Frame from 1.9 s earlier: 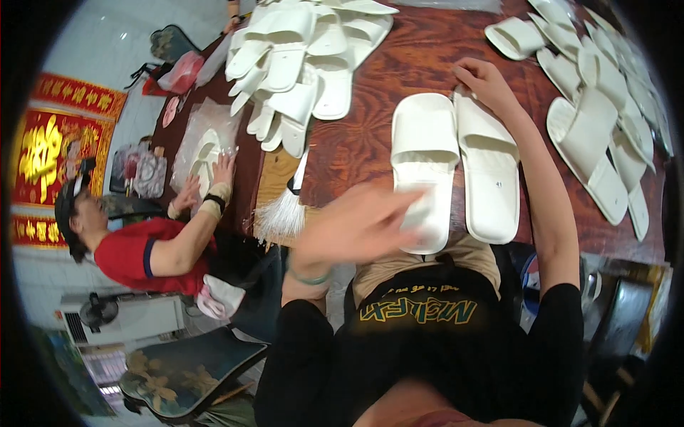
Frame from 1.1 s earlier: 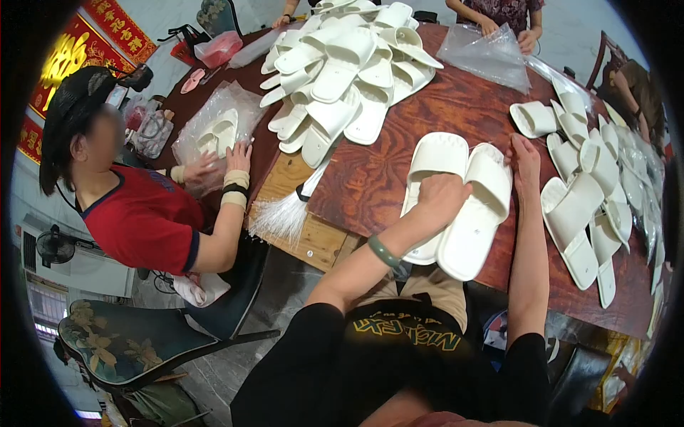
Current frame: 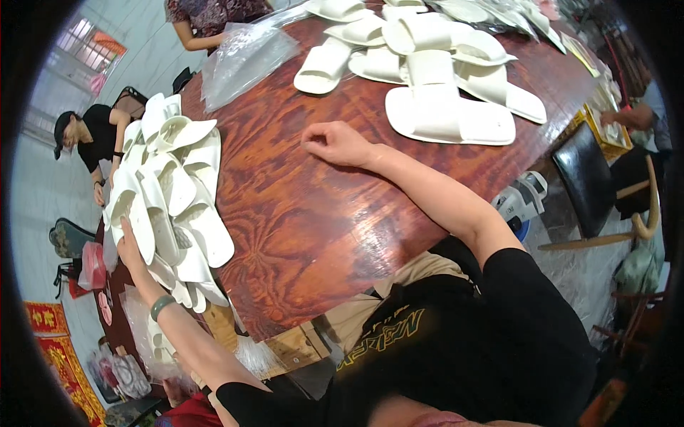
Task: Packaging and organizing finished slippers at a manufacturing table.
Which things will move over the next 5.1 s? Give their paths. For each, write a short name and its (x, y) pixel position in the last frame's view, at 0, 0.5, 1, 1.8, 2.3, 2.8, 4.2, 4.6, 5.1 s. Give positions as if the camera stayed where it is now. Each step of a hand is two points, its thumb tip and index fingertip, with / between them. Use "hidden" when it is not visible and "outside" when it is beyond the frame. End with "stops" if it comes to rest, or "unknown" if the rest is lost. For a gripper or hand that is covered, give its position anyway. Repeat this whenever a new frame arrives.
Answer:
white slide slipper: (131, 211) (130, 215) (150, 268) stops
white slide slipper: (169, 184) (169, 183) (144, 199) stops
white slide slipper: (449, 117) (449, 117) (449, 117) (409, 156) (314, 244) (307, 235) (299, 255) stops
white slide slipper: (444, 38) (444, 38) (425, 31) (385, 23) (349, 181) (351, 204) (319, 219) stops
left hand: (124, 217)/(135, 230) (126, 229)/(144, 238) (163, 269)/(146, 257) (393, 138)/(379, 136) (277, 233)/(259, 221) (275, 236)/(263, 230) (224, 212)/(233, 212) (263, 175)/(269, 179) (256, 167)/(265, 178)
right hand: (307, 147)/(306, 144) (482, 94)/(479, 87) (459, 36)/(466, 15) (439, 36)/(429, 31) (361, 152)/(341, 134) (365, 171)/(342, 153) (373, 256)/(375, 262) (384, 269)/(395, 274) (306, 219)/(309, 230)

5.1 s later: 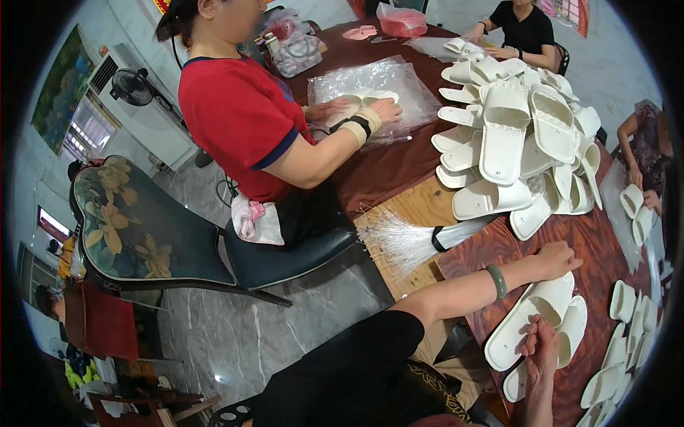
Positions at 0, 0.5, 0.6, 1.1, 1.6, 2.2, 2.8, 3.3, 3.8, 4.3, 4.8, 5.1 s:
white slide slipper: (563, 339) (563, 339) (563, 339) (563, 339) (563, 339) (563, 339) (563, 339) (563, 339) (563, 339) (563, 339) (551, 343) (540, 349)
thin clear plastic tie: (534, 318) (532, 316) (530, 318) (540, 322) (548, 312) (549, 313) (550, 310) (556, 291) (561, 271) (578, 310) (580, 300) (591, 289)
left hand: (578, 264)/(564, 267) (563, 277)/(562, 272) (563, 274)/(562, 272) (565, 229)/(557, 239) (565, 266)/(557, 261) (554, 264)/(545, 252) (550, 253)/(553, 252) (556, 256)/(557, 256) (572, 244)/(572, 242) (579, 305)/(572, 304) (577, 297)/(574, 296) (598, 279)/(596, 283)
right hand: (545, 318)/(534, 319) (544, 317)/(534, 315) (540, 320)/(531, 319) (540, 330)/(539, 333) (540, 317)/(543, 321) (547, 315)/(548, 319) (547, 314)/(548, 313) (545, 326)/(546, 322) (524, 396)/(541, 379) (517, 364)/(525, 353) (545, 345)/(554, 334) (580, 317)/(584, 312)

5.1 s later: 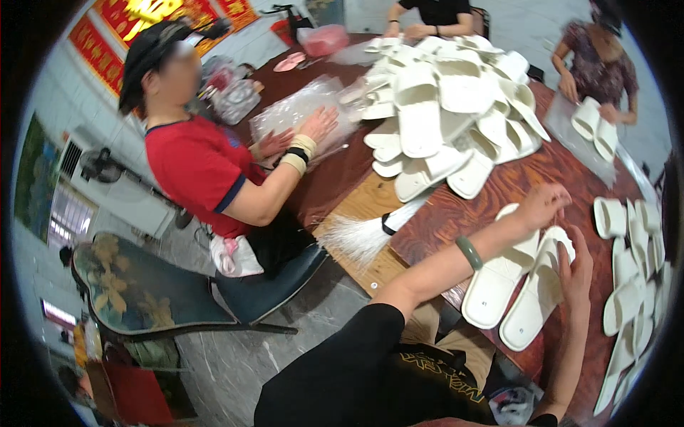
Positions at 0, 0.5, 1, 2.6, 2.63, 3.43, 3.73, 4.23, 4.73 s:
thin clear plastic tie: (564, 213) (571, 195) (556, 200) (564, 203) (560, 196) (563, 200) (567, 202) stops
left hand: (568, 202)/(568, 206) (547, 192)/(549, 187) (545, 218)/(546, 188) (551, 187)/(551, 195) (548, 185)/(547, 192) (555, 194)/(553, 199) (559, 194)/(558, 199) (554, 201)/(554, 206) (556, 205)/(557, 207)
right hand: (563, 245)/(565, 239) (566, 208)/(560, 207) (553, 212)/(550, 208) (570, 213)/(567, 206) (568, 210)/(564, 203) (569, 210)/(565, 203) (571, 209)/(567, 201) (565, 211)/(560, 211) (567, 211)/(562, 213)

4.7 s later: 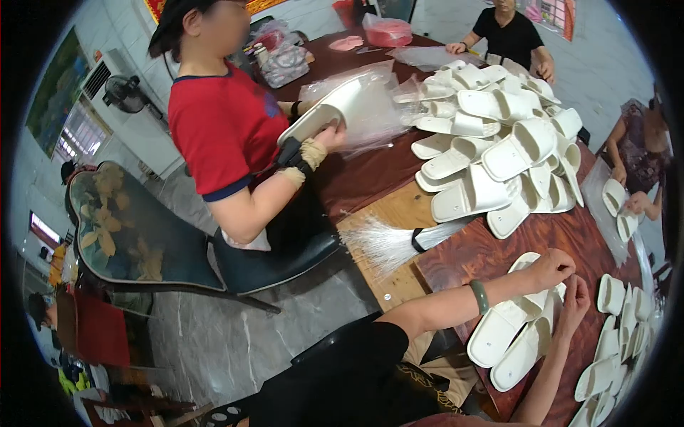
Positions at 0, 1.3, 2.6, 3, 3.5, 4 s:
left hand: (568, 270)/(567, 272) (564, 256)/(565, 260) (569, 264)/(571, 266) (567, 264)/(569, 268) (578, 269)/(574, 272) (495, 244)/(481, 258)

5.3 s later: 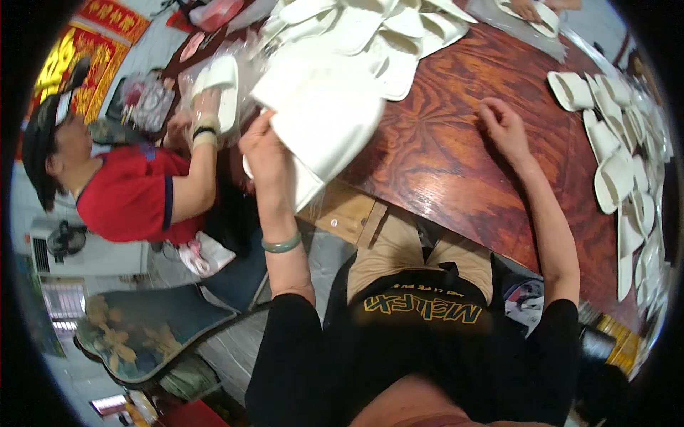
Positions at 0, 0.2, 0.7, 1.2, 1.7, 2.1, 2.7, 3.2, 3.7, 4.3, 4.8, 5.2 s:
white slide slipper: (289, 133) (266, 81) (273, 96) (276, 101) stops
white slide slipper: (326, 126) (291, 98) (296, 107) (303, 104) stops
white slide slipper: (570, 91) (570, 91) (570, 91) (570, 91) (570, 91) (570, 91) (509, 127) (493, 95) (477, 80) (448, 81) (457, 133) (466, 128)
white slide slipper: (601, 137) (601, 137) (601, 137) (601, 137) (601, 137) (601, 137) (561, 133) (557, 134) (537, 152) (503, 135) (523, 181) (487, 183)
white slide slipper: hidden hidden (617, 119) (603, 107) (590, 94) (562, 93) (533, 84) stops
left hand: (289, 119)/(291, 106) (255, 93)/(257, 82) (256, 104)/(261, 110) (408, 131)/(409, 114) (491, 133)/(481, 129) (477, 115)/(464, 98) (512, 136)/(502, 99) (503, 127)/(470, 79) (496, 111)/(451, 73) (463, 99)/(420, 70) (439, 154)/(455, 107) (438, 127)/(463, 87)
right hand: (481, 107)/(478, 105) (461, 120)/(461, 112) (479, 107)/(481, 104) (589, 116)/(595, 87) (578, 96)/(573, 89) (553, 107)/(553, 106) (581, 127)/(584, 125) (567, 104)/(567, 101) (553, 133)/(550, 127) (515, 127)/(519, 116) (530, 154)/(516, 150) (492, 143)/(485, 121)

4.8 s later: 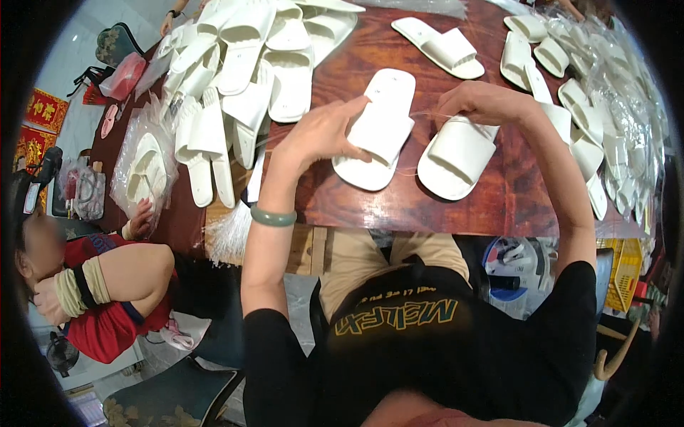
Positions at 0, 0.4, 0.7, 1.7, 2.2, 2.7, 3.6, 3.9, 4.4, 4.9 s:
white slide slipper: (377, 128) (386, 120) (411, 113) (443, 139) stops
white slide slipper: (461, 153) (423, 168) (411, 167) (383, 147) stops
thin clear plastic tie: hidden hidden hidden hidden (413, 238) (422, 177) (373, 131) (377, 141) (407, 79) (423, 90)
left hand: (365, 155)/(368, 102) (357, 128)/(372, 78) (354, 142)/(327, 107) (407, 214)/(426, 206) (375, 149)/(380, 141) (358, 71)/(360, 80) (354, 74)/(342, 100) (366, 87)/(361, 89) (400, 72)/(402, 73) (424, 78)/(421, 84)
right hand: (461, 123)/(445, 124) (417, 126)/(403, 106) (417, 137)/(414, 116) (437, 235)/(434, 175) (440, 224)/(425, 236) (436, 197)/(418, 198) (387, 133)/(373, 134) (392, 143)/(378, 146) (500, 195)/(490, 175) (443, 196)/(430, 182)

